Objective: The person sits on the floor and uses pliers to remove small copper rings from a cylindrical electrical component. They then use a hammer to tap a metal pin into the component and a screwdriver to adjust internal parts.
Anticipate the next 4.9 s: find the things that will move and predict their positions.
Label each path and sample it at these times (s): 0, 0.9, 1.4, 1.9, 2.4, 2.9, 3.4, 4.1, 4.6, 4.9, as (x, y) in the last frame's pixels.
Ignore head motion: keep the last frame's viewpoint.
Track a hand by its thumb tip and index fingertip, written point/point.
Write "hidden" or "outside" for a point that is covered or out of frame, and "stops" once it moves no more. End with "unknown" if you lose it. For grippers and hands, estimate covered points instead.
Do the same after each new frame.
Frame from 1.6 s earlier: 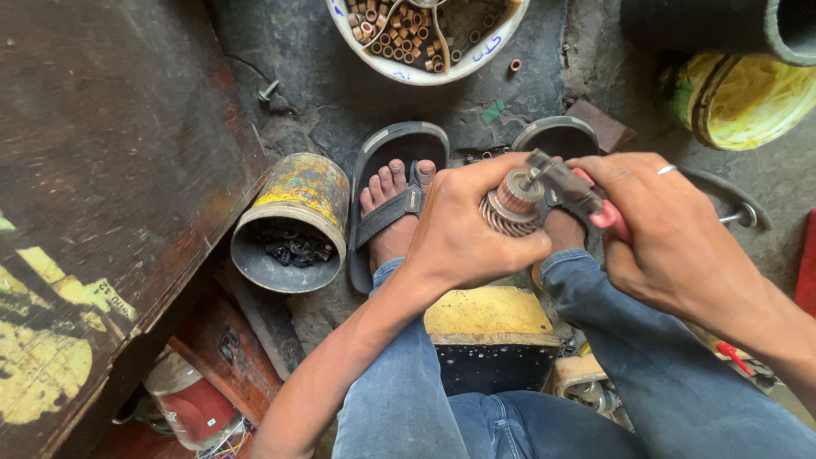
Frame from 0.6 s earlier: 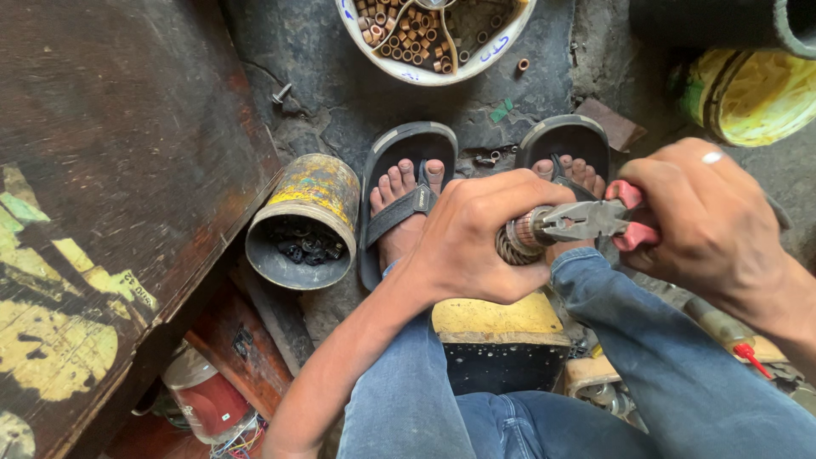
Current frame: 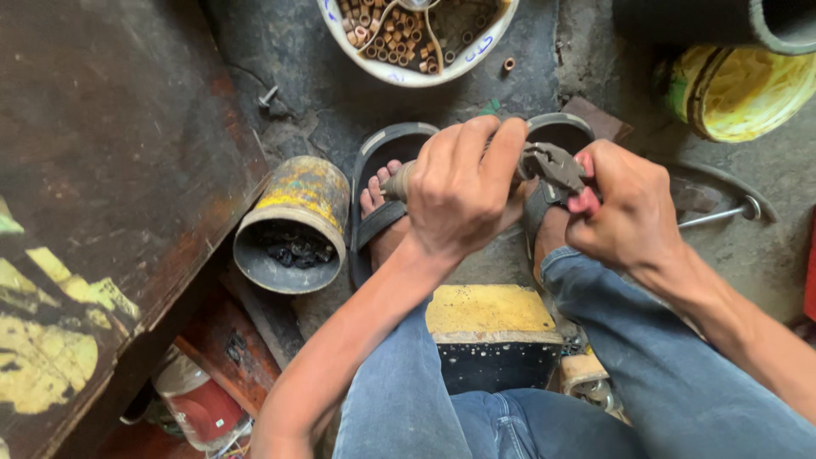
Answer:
motor armature with copper windings: (459, 176) (524, 209) (490, 194) (504, 244) (473, 310) (553, 168) (529, 142) (522, 141) (529, 139) (528, 145)
red-handled pliers: (569, 176) (633, 220) (580, 204) (607, 100) (591, 45) stops
small copper bushing ring: (509, 64) (509, 64) (509, 64) (509, 64) (509, 64) (533, 102) (562, 147) hidden hidden hidden
left hand: (529, 161)/(517, 117) (525, 263)/(543, 158) (521, 193)/(495, 149) (532, 278)/(526, 207) (591, 453)/(618, 429) (561, 188)/(576, 136) (543, 166)/(549, 110) (538, 165)/(541, 108) (552, 165)/(548, 107) (547, 165)/(546, 114)
right hand: (576, 191)/(583, 169) (644, 239)/(640, 211) (592, 222)/(596, 202) (612, 152)/(618, 116) (547, 107)/(529, 79) (565, 98)/(570, 74) (568, 159)/(573, 129) (540, 170)/(543, 141) (566, 176)/(550, 142) (571, 187)/(564, 160)

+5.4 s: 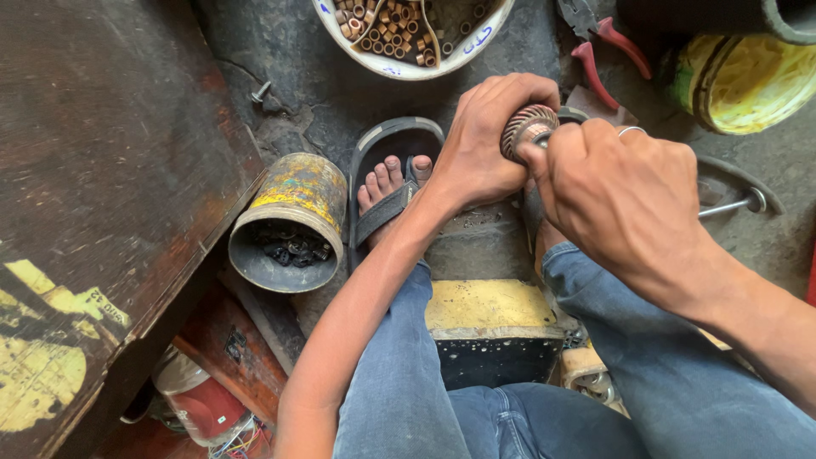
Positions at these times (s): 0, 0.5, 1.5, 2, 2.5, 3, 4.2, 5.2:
motor armature with copper windings: (528, 131) (528, 135) (533, 127) (523, 120) (532, 128) (529, 124) (545, 128) (545, 130)
small copper bushing ring: hidden (544, 153) (567, 139) (579, 132) (564, 143) (544, 139) hidden (565, 146)
left hand: (542, 156)/(544, 102) (538, 153)/(542, 103) (541, 145)/(554, 98) (533, 153)/(538, 92) (540, 152)/(547, 93) (537, 150)/(544, 93) (569, 151)/(561, 98) (562, 146)/(557, 101)
right hand: (530, 154)/(577, 170) (555, 164)/(573, 151) (542, 136)/(579, 157) (566, 147)/(584, 123) (573, 150)/(562, 125) (547, 150)/(546, 115) (565, 161)/(598, 146) (562, 162)/(586, 143)

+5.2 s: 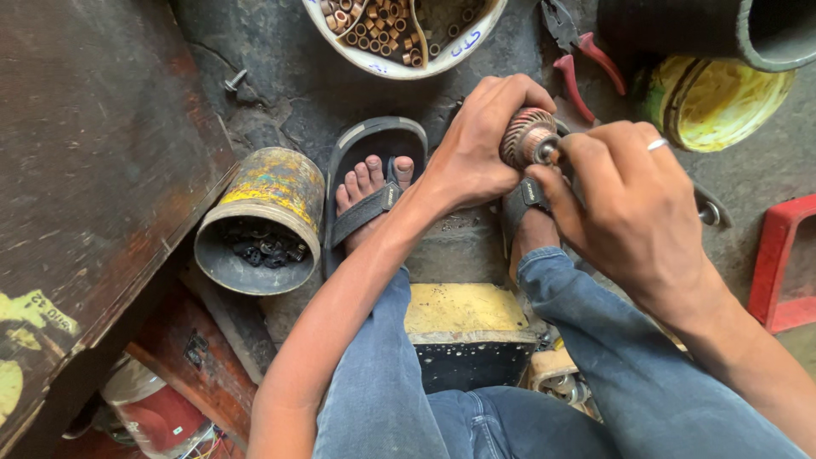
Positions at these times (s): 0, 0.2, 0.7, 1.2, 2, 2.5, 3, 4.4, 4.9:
motor armature with copper windings: (529, 138) (525, 136) (509, 141) (502, 125) (501, 107) (501, 121) (503, 122) (529, 140) (508, 232)
red-handled pliers: (575, 52) (575, 52) (575, 52) (568, 58) (570, 125) (565, 132) (566, 133) (585, 175) (591, 243)
small copper bushing ring: (553, 154) (547, 153) (528, 97) (515, 58) stops
left hand: (545, 154)/(543, 109) (540, 157)/(538, 108) (519, 157)/(524, 111) (525, 139)/(517, 73) (536, 124)/(539, 74) (539, 144)/(559, 72) (533, 146)/(564, 78) (568, 139)/(530, 81) (513, 295)/(550, 226)
right hand: (547, 171)/(572, 153) (544, 160)/(556, 136) (561, 66)/(563, 57) (567, 100)/(587, 62) (602, 140)/(603, 127) (588, 143)/(595, 127) (596, 150)/(603, 136) (617, 203)/(613, 168) (620, 240)/(608, 219)

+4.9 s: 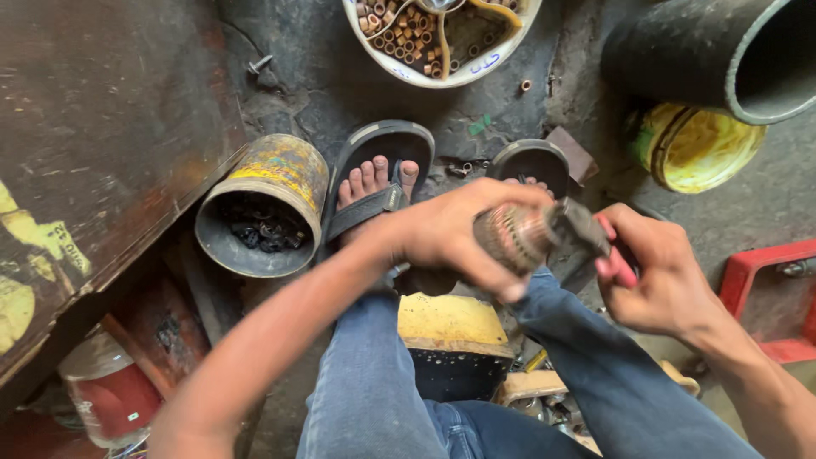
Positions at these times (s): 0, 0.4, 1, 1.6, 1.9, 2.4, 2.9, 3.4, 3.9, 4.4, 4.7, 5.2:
motor armature with copper windings: (510, 237) (506, 194) (519, 213) (497, 277) (523, 204) (491, 238) (495, 296) (443, 343) (463, 354) (467, 375) (511, 202) (480, 205)
red-handled pliers: (597, 245) (565, 216) (579, 229) (596, 264) (584, 225) (563, 261) (587, 303) (536, 326) (543, 336) (548, 350) (558, 214) (553, 220)
left hand: (510, 297)/(549, 237) (495, 217)/(504, 166) (521, 271)/(552, 233) (520, 269)/(537, 225) (539, 239)/(538, 176) (506, 301)/(544, 243) (470, 352)/(526, 310) (463, 293)/(514, 248) (437, 339)/(497, 304) (450, 350)/(501, 300) (542, 232)/(556, 193) (498, 239)/(528, 201)
right hand: (607, 262)/(597, 240) (574, 256)/(566, 233) (596, 268)/(588, 250) (613, 286)/(599, 269) (599, 273)/(586, 238) (575, 288)/(577, 262) (601, 309)/(617, 288) (579, 336)/(574, 292) (576, 333)/(580, 298) (596, 337)/(586, 305) (569, 245)/(568, 221) (565, 247)/(570, 232)

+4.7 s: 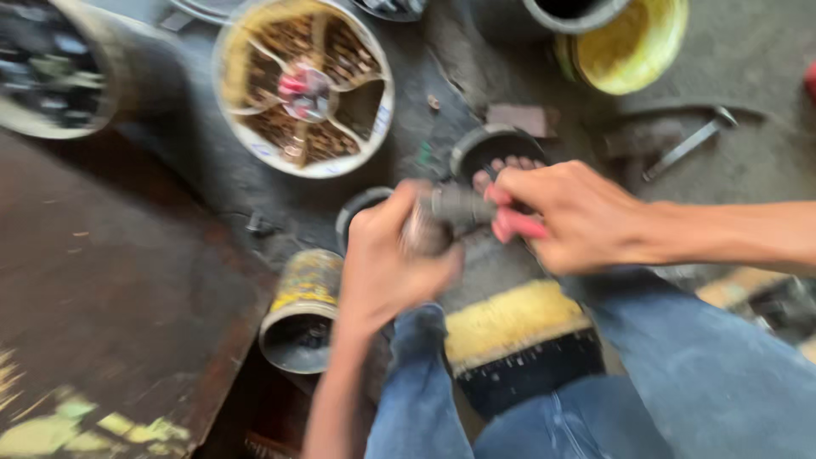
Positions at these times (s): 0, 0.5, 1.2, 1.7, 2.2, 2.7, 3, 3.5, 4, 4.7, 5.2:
motor armature with copper windings: (427, 232) (417, 242) (426, 212) (440, 197) (428, 173) (431, 246) (433, 248) (434, 242) (445, 250) (441, 269) (453, 259)
red-handled pliers: (482, 210) (484, 216) (490, 174) (497, 166) (481, 151) (563, 95) (542, 151) (527, 186) (518, 204) (517, 232) (538, 224)
left hand: (470, 238)/(459, 202) (446, 259)/(455, 213) (459, 233)/(451, 193) (469, 180)/(428, 146) (444, 167)/(409, 138) (473, 267)/(433, 144) (474, 268)/(443, 157) (473, 253)/(444, 185) (482, 242)/(456, 195) (482, 267)/(470, 219) (489, 258)/(475, 210)
right hand: (509, 228)/(493, 212) (509, 230)/(503, 217) (531, 194)/(519, 176) (524, 179)/(513, 163) (511, 173)/(496, 156) (565, 151)/(542, 106) (554, 212)/(511, 171) (558, 206)/(495, 143) (554, 213)/(495, 155) (524, 227)/(506, 172) (549, 226)/(536, 187)

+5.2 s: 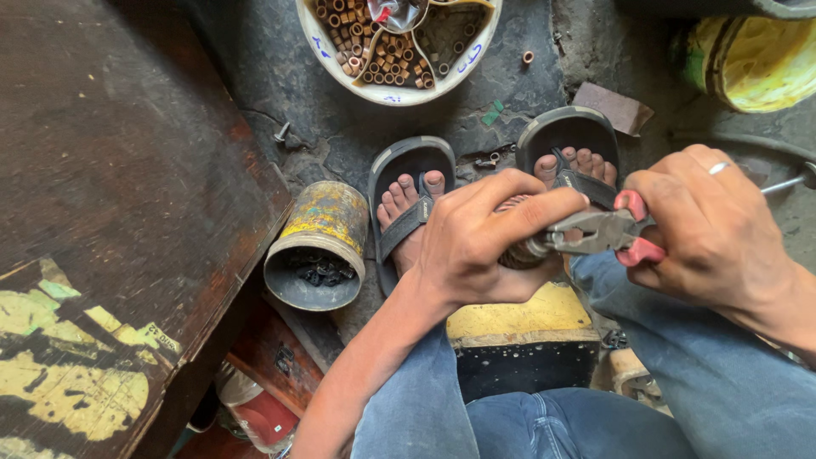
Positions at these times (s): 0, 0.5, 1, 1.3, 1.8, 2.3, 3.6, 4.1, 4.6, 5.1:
motor armature with copper windings: (523, 242) (487, 167) (525, 205) (523, 215) (525, 230) (473, 194) (458, 188) (588, 335) (593, 345) (536, 286)
red-handled pliers: (615, 231) (610, 187) (608, 176) (593, 199) (604, 217) (585, 196) (585, 185) (603, 77) (602, 63) (602, 63)
left hand: (558, 252)/(580, 197) (533, 134)/(538, 103) (545, 212)/(553, 145) (544, 220)/(559, 155) (559, 237)/(568, 179) (506, 170)/(518, 141) (491, 164)/(495, 139) (585, 352)/(600, 298) (581, 356)/(606, 297) (567, 294)/(551, 250)
right hand: (623, 236)/(633, 190) (635, 222)/(628, 178) (634, 230)/(619, 175) (622, 227)/(613, 173) (613, 208)/(633, 178) (590, 216)/(597, 191) (602, 263)/(592, 246) (604, 129)/(626, 87) (674, 273)/(650, 229) (586, 300)/(558, 260)

